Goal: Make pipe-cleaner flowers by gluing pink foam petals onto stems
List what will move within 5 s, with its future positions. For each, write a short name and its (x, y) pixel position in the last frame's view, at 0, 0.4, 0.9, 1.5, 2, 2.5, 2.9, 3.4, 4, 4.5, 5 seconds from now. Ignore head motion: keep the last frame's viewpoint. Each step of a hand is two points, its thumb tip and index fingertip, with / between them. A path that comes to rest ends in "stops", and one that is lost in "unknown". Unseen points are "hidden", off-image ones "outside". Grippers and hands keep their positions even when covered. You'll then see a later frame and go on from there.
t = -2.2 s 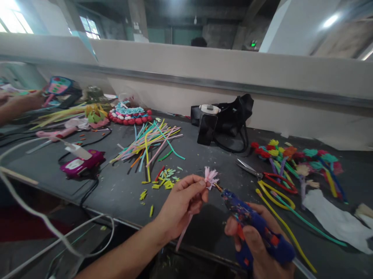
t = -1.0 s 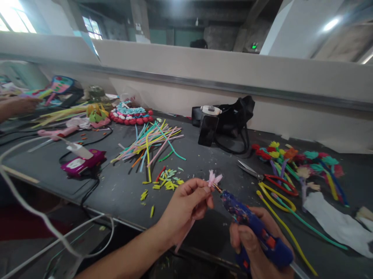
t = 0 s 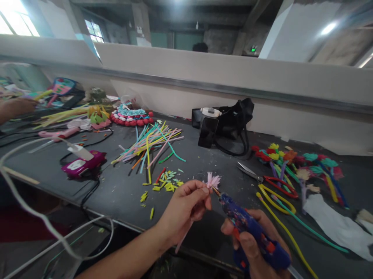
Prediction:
pink pipe-cleaner flower with stem: (211, 184) (209, 185) (197, 175) (197, 175) (199, 177) (207, 186) (213, 192) (215, 194) stops
blue hot glue gun: (254, 229) (265, 224) (236, 202) (239, 213) stops
left hand: (212, 188)/(208, 194) (210, 187)/(206, 193) (199, 179)/(197, 183) (197, 180)/(196, 184) (199, 181)/(197, 186) (208, 189)/(206, 193) (214, 194)/(212, 199) (215, 195)/(211, 202) stops
right hand: (243, 231)/(236, 226) (253, 224)/(252, 208) (232, 203)/(243, 190) (220, 185)/(214, 179) (221, 181)/(219, 180) (223, 200)/(220, 194) (225, 200)/(227, 199) (226, 201)/(227, 202) (227, 200)/(228, 204) (227, 200)/(229, 204) (224, 200)/(227, 200)

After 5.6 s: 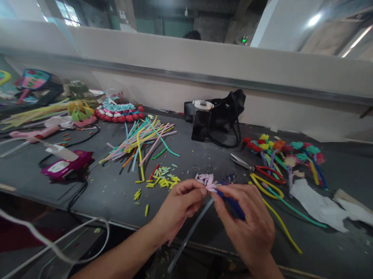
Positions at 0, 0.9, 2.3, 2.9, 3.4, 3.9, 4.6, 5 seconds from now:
pink pipe-cleaner flower with stem: (210, 188) (211, 187) (206, 182) (198, 175) (195, 175) (191, 171) (195, 174) (197, 175)
blue hot glue gun: (233, 203) (233, 203) (233, 203) (226, 194) (227, 194) (230, 199) (237, 211) (232, 210)
left hand: (208, 191)/(206, 194) (209, 192)/(208, 195) (207, 186)/(208, 193) (196, 178)/(198, 186) (194, 178)/(195, 184) (190, 175)/(192, 181) (194, 178)/(194, 184) (195, 178)/(195, 185)
right hand: (217, 193)/(218, 189) (219, 192)/(218, 194) (230, 196)/(232, 190) (222, 197)/(231, 189) (227, 198)/(231, 193) unknown

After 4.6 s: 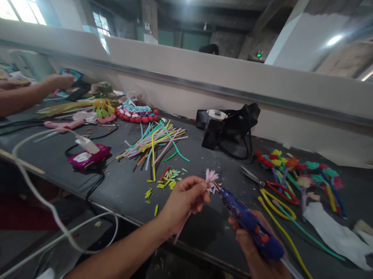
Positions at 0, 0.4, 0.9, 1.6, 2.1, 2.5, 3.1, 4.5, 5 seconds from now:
pink pipe-cleaner flower with stem: (209, 180) (211, 181) (211, 180) (211, 180) (211, 181) (209, 179) (203, 173) (211, 183) (217, 189)
blue hot glue gun: (251, 222) (245, 220) (246, 220) (248, 219) (247, 220) (246, 228) (245, 203) (242, 201) (242, 201)
left hand: (208, 183)/(207, 189) (209, 184)/(208, 191) (210, 184)/(209, 191) (210, 185)/(209, 191) (211, 184)/(209, 191) (208, 182)/(207, 189) (203, 177)/(203, 183) (210, 186)/(209, 191) (217, 193)/(214, 198)
right hand: (237, 227)/(236, 222) (233, 225)/(233, 225) (234, 224)/(234, 228) (234, 224)/(234, 225) (235, 224)/(234, 229) (236, 233)/(234, 220) (241, 208)/(249, 204) (221, 208)/(219, 211) (224, 207)/(221, 209)

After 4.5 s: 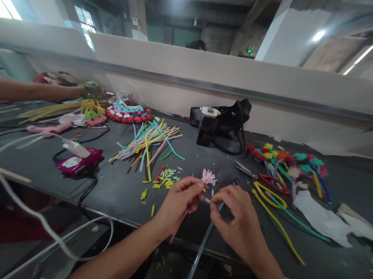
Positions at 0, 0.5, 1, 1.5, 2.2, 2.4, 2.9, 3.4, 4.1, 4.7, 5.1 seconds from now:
pink pipe-cleaner flower with stem: (206, 181) (212, 186) (213, 188) (216, 190) (216, 191) (216, 192) (212, 188) (216, 192) (206, 180) (201, 177) (198, 173)
blue hot glue gun: (234, 186) (234, 186) (234, 186) (234, 186) (234, 186) (234, 186) (234, 186) (234, 186) (234, 200) (232, 199) (240, 198)
small pink petal: (208, 201) (211, 198) (217, 194) (218, 195) (218, 197) (218, 198) hidden hidden hidden hidden hidden
left hand: (205, 183)/(204, 188) (212, 189)/(209, 195) (213, 192)/(211, 197) (214, 193)/(212, 198) (214, 197)/(213, 200) (213, 197)/(213, 201) (209, 194)/(209, 197) (212, 198)/(210, 201) (205, 184)/(209, 190) (201, 180)/(201, 186) (199, 177)/(200, 183)
right hand: (217, 203)/(215, 207) (219, 203)/(216, 205) (225, 198)/(223, 203) (225, 198)/(224, 204) (226, 200)/(226, 207) (226, 200)/(227, 208) (225, 202)/(226, 196) (226, 198)/(223, 198) (232, 202)/(234, 191) (238, 205)/(242, 194) (243, 202)/(246, 197)

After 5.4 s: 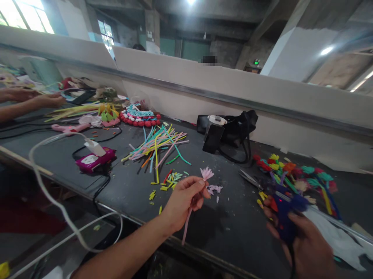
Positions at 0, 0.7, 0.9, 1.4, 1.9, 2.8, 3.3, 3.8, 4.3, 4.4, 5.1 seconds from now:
pink pipe-cleaner flower with stem: (205, 177) (210, 182) stops
blue hot glue gun: (287, 212) (246, 218) (247, 219) (246, 218) (246, 218) (246, 218) (247, 218) (249, 219) (245, 218) (245, 218) (253, 230)
left hand: (207, 180)/(207, 186) (211, 185)/(211, 191) stops
right hand: (283, 209)/(274, 207) (236, 231)/(232, 223) (236, 232)/(230, 225) (234, 229)/(230, 227) (231, 230)/(231, 229) (232, 230)/(231, 229) (232, 228)/(231, 230) (234, 230)/(231, 231) (231, 229)/(231, 229) (230, 229)/(231, 229) (237, 243)/(230, 230)

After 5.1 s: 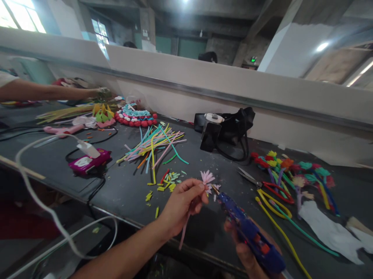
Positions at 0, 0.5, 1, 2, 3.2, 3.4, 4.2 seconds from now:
pink pipe-cleaner flower with stem: (206, 181) (203, 178) (204, 178) (211, 185) (218, 194) stops
blue hot glue gun: (249, 231) (243, 203) (237, 208) (240, 211) stops
left hand: (206, 185)/(206, 191) (203, 183)/(205, 188) (204, 183)/(205, 187) (212, 189)/(212, 196) (218, 199)/(216, 203) (218, 200)/(216, 204) (216, 203)/(216, 208)
right hand: (234, 244)/(228, 230) (241, 209)/(246, 204) (239, 203)/(243, 200) (234, 202)/(228, 196) (230, 204)/(228, 206) stops

